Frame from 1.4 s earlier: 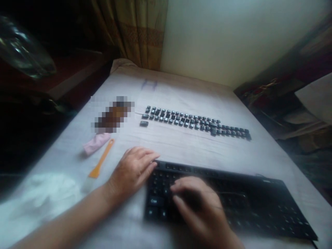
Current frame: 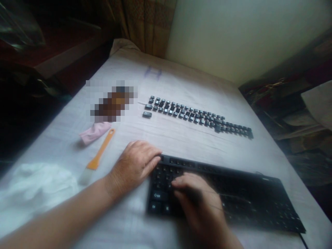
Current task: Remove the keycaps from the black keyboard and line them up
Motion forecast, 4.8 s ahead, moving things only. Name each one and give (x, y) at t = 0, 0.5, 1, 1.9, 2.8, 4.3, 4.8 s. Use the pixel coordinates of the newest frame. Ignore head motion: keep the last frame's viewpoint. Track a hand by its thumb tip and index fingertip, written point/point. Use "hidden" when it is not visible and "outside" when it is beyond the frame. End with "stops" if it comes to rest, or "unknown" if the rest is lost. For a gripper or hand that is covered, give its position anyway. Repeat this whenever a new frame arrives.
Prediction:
black-handled wire keycap puller: (194, 195) (195, 193) (190, 199) (204, 192) (204, 190) hidden hidden
small black keycap: hidden hidden hidden hidden (175, 176) (153, 114) (153, 115)
left hand: (159, 158)/(161, 155) (159, 158)/(161, 155) (159, 158)/(160, 155) (159, 158)/(162, 153) (170, 179)/(172, 174) (151, 116)/(151, 114) (151, 117)/(152, 115)
right hand: (182, 189)/(177, 187) (182, 189)/(178, 186) (180, 191)/(175, 189) (186, 189)/(183, 186) (189, 186)/(186, 183) unknown

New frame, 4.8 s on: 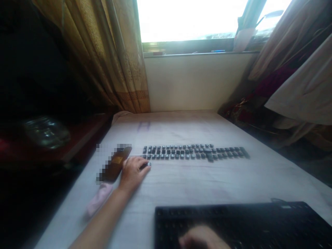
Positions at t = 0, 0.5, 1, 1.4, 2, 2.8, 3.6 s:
black-handled wire keycap puller: hidden (211, 247) (213, 248) outside outside outside (220, 248)
left hand: (148, 166)/(148, 164) (148, 167)/(148, 162) (159, 203)/(162, 197) (162, 210)/(164, 208) (162, 212)/(165, 208) (162, 211)/(165, 208) (164, 218)/(167, 209)

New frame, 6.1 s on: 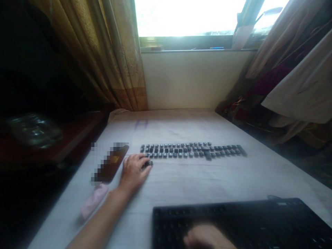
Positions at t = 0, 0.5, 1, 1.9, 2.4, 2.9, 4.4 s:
black-handled wire keycap puller: hidden hidden (220, 247) outside outside outside outside
left hand: (149, 166)/(150, 162) (147, 166)/(150, 163) (151, 186)/(156, 182) (153, 219)/(159, 206) (154, 219)/(159, 207) (154, 219)/(158, 207) outside

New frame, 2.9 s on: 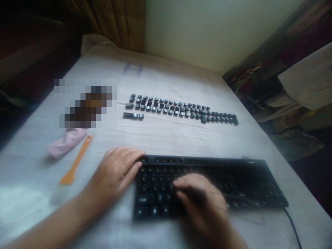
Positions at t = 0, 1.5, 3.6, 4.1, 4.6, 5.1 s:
black-handled wire keycap puller: (198, 196) (203, 205) hidden hidden (213, 190) (212, 194)
small black keycap: hidden (169, 191) (145, 116) stops
left hand: (139, 164)/(144, 155) (165, 196)/(170, 188) (142, 117)/(146, 115) (143, 118)/(145, 115) (144, 146)/(151, 144) (142, 169)/(150, 159)

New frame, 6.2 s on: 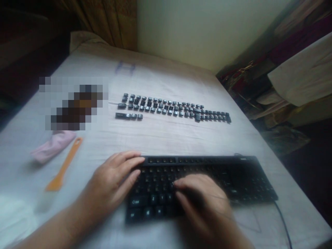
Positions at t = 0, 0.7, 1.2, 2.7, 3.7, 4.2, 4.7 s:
black-handled wire keycap puller: (196, 197) (197, 198) (207, 193) (203, 217) (146, 188) (155, 119) (149, 117)
small black keycap: hidden hidden hidden (157, 183) (144, 169) (151, 117) (144, 118)
left hand: (135, 171)/(144, 161) (136, 171)/(144, 160) (137, 172)/(144, 160) (153, 185)/(152, 188) (137, 172)/(137, 175) (126, 149)/(128, 153) (128, 151)/(130, 156)
right hand: (183, 192)/(178, 188) (184, 192)/(179, 189) (188, 189)/(184, 186) (190, 199)/(183, 205) (154, 178)/(146, 178) (152, 121)/(151, 116) (147, 119)/(145, 117)

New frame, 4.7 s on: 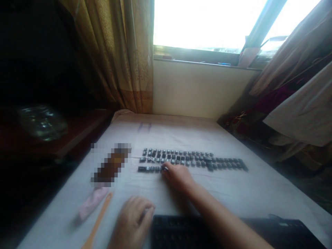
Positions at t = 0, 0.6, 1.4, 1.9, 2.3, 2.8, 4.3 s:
black-handled wire keycap puller: (166, 168) (165, 167) (170, 167) (241, 198) (250, 236) outside outside
left hand: (152, 208)/(153, 214) (152, 209)/(153, 215) (153, 208)/(154, 215) (155, 211)/(154, 211) (157, 213)/(155, 212) (157, 214)/(154, 212) (159, 217)/(157, 215)
right hand: (165, 171)/(163, 168) (165, 172)/(162, 166) (168, 168)/(167, 169) (233, 193)/(222, 211) (227, 241)/(222, 247) (221, 248)/outside outside

